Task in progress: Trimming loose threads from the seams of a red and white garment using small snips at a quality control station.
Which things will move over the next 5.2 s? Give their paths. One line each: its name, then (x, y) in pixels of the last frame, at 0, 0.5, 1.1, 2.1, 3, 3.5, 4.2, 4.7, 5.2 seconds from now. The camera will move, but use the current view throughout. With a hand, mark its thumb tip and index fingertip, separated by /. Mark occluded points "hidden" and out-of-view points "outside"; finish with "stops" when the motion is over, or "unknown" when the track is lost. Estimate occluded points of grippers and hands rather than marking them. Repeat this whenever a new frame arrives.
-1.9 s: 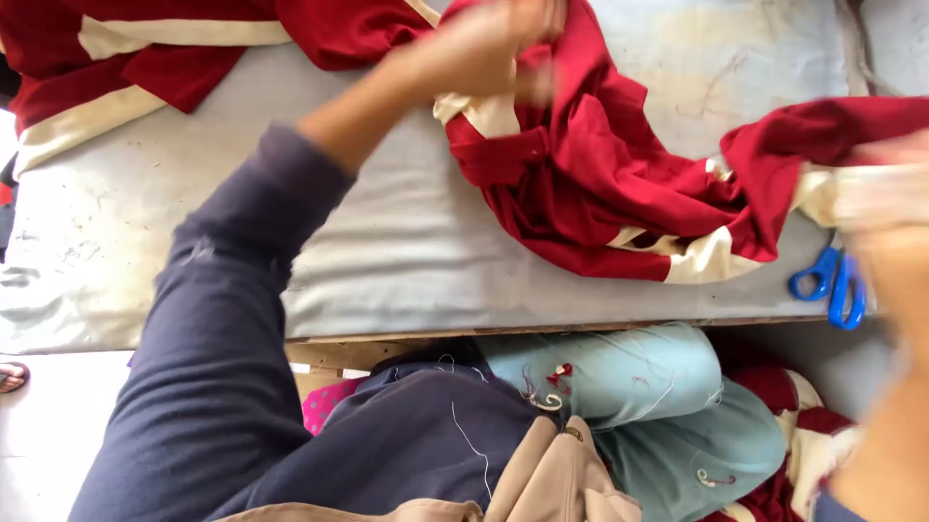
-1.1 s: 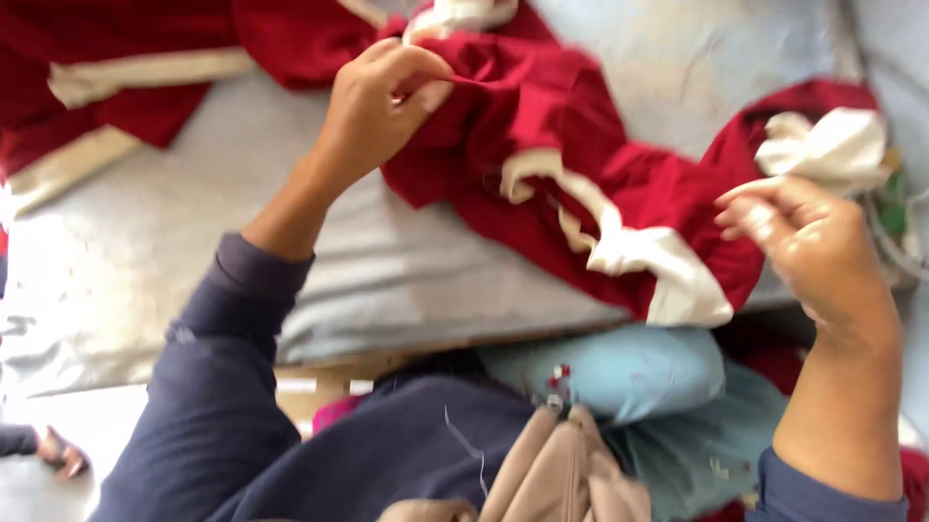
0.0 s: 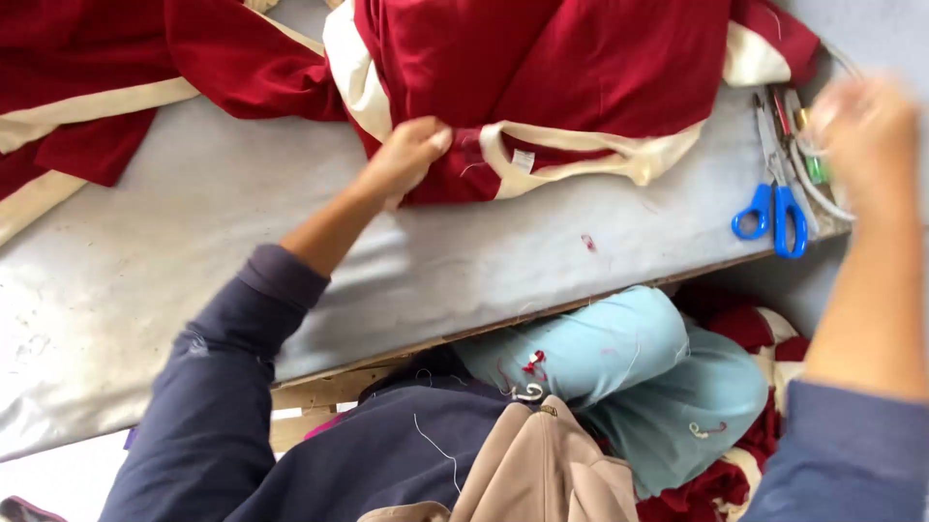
red and white shirt: (544, 80) (548, 69) (540, 69) (523, 56) (528, 78) (524, 55) (523, 59) stops
blue-handled scissors: (774, 191) (774, 191) (705, 193) (693, 197) stops
small thread snips: (784, 119) (784, 119) (784, 119) (780, 134) (587, 194) (662, 92) (537, 166) (546, 196) (586, 194)
left hand: (449, 129)/(443, 145) (468, 127)/(474, 118) (509, 187)/(515, 162) (458, 101)/(470, 107) (464, 117)/(481, 117) (481, 142)/(483, 116) (490, 148)/(492, 165) (498, 163)/(502, 159) (504, 188)/(518, 167)
right hand: (819, 116)/(807, 114) (828, 190)/(811, 187) (696, 214)/(721, 187) (778, 166)/(793, 136) (580, 206)/(579, 224) (633, 95)/(626, 111) (515, 169)/(519, 160) (529, 187)/(526, 205) (555, 217)/(568, 237)

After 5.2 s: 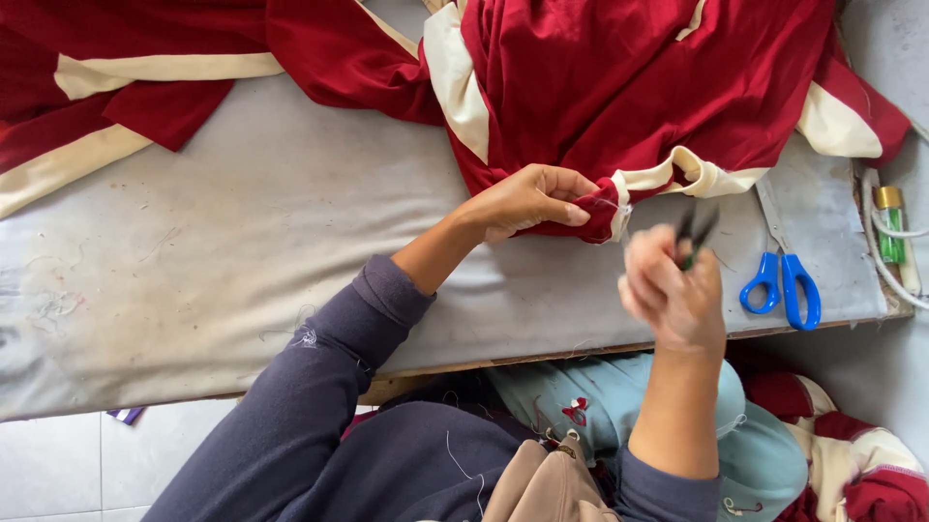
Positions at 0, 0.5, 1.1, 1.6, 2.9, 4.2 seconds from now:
small thread snips: (691, 241) (684, 216) (651, 247) (611, 320) (626, 238) (645, 253)
left hand: (589, 218)/(604, 199) (591, 232)/(614, 201) (592, 191)/(594, 186) (580, 177)/(585, 176) (583, 181)/(592, 178) (601, 205)/(609, 201)
right hand: (645, 257)/(652, 280) (644, 209)/(642, 212) (604, 239)/(625, 223) (586, 317)/(566, 323) (616, 240)/(616, 237) (614, 234)/(642, 221)

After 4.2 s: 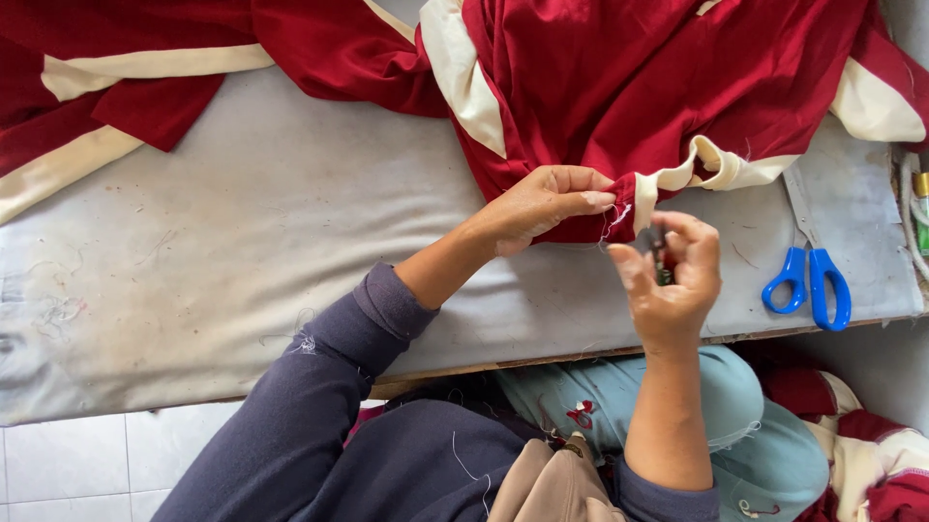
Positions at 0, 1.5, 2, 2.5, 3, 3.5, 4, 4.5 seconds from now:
red and white shirt: (646, 90) (653, 84) (650, 85) (643, 79) (653, 89) (653, 90) (634, 85) (635, 71)
small thread snips: (658, 255) (604, 277) (596, 352) (759, 208) (774, 185) (768, 230) (703, 231) (686, 232)
left hand: (610, 204)/(619, 199) (575, 152)/(581, 150) (575, 153)/(583, 151) (495, 131)/(506, 138) (665, 230)/(660, 213) (660, 192)/(655, 194) (629, 190)/(629, 208) (618, 152)/(621, 170)
right hand: (624, 235)/(654, 221) (570, 289)/(570, 298) (557, 373)/(544, 367) (720, 194)/(696, 198) (741, 187)/(729, 191) (745, 215)/(721, 213) (666, 214)/(658, 218) (665, 228)/(665, 218)

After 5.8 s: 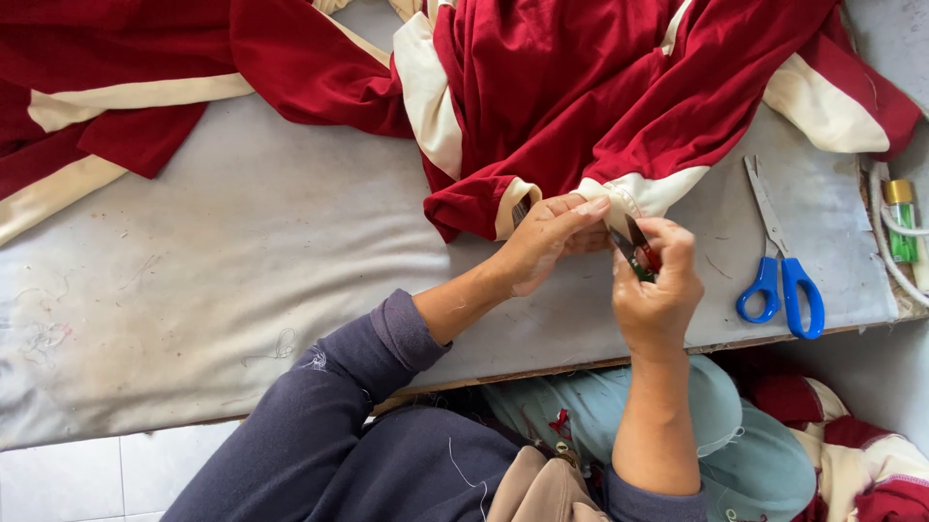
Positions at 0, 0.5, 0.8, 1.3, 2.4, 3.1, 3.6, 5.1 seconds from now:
red and white shirt: (595, 101) (595, 105) (595, 102) (588, 122) (590, 120) (587, 118) (582, 120) (596, 111)
small thread snips: (637, 251) (676, 261) (705, 238) (716, 220) (674, 275) (652, 250) (661, 250) (801, 202)
left hand: (608, 199)/(612, 217) (617, 221)/(639, 219) (614, 212)/(634, 172) (608, 218)/(569, 248) (613, 215)/(622, 211) (612, 215)/(621, 223) (612, 219)/(621, 227) (535, 216)/(562, 182)
right hand: (617, 241)/(640, 233) (667, 230)/(675, 223) (667, 227)/(661, 226) (679, 208)/(677, 204) (622, 261)/(618, 268) (632, 240)/(648, 240) (645, 240)/(652, 244) (756, 190)/(769, 181)

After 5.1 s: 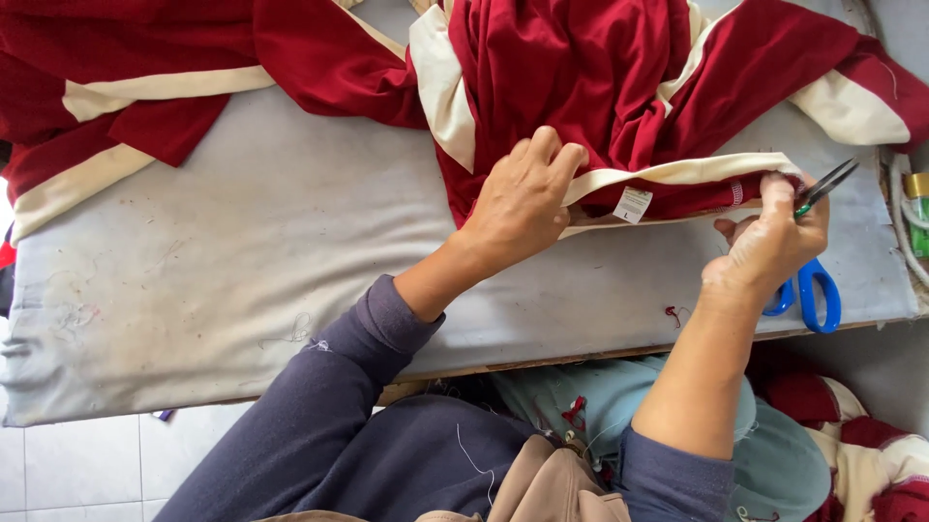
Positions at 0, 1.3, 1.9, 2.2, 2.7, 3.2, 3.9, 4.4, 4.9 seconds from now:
red and white shirt: (610, 101) (606, 90) (594, 90) (593, 92) stops
small thread snips: (817, 191) (700, 216) (683, 221) (724, 229) (650, 229) (677, 229) (635, 228) (626, 233) (645, 245)
left hand: (547, 205)/(575, 171) (559, 123)/(566, 131) (526, 105)/(548, 106) (538, 114)/(563, 127) (572, 133)/(584, 130) (615, 176)/(603, 182) (586, 149)/(582, 158) (600, 162)/(595, 170) (615, 181)/(608, 183)
right hand: (771, 179)/(784, 171) (683, 196)/(668, 194) (661, 206)/(660, 217) (681, 202)/(683, 199) (611, 214)/(613, 214) (641, 209)/(634, 211) (615, 224)/(632, 214) (606, 229)/(621, 224) (606, 228)/(636, 221)

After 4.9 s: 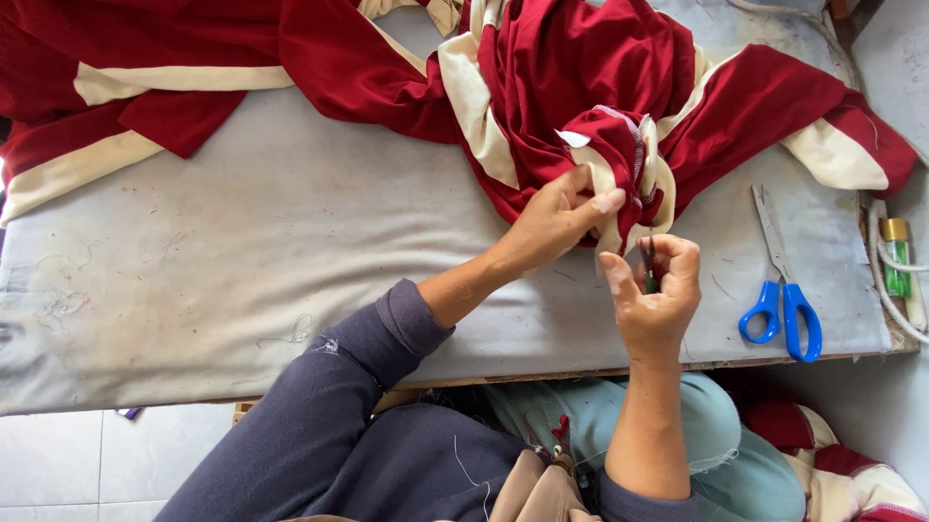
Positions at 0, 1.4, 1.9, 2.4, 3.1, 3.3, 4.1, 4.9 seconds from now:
small thread snips: (649, 265) (637, 274) (652, 266) (715, 277) (690, 265) (687, 259) (670, 272) (666, 276)
left hand: (628, 202)/(619, 204) (606, 189)/(625, 197) (615, 199)/(631, 206) (634, 214)/(638, 201) (635, 228)/(644, 212) (637, 230)/(645, 203) (646, 239)/(658, 206) (637, 236)/(659, 217)
right hand: (613, 246)/(641, 242) (615, 256)/(610, 269) (616, 248)/(635, 242) (677, 286)/(669, 277) (677, 260)/(656, 248) (672, 255)/(667, 239) (649, 259)/(662, 256) (644, 264)/(659, 261)

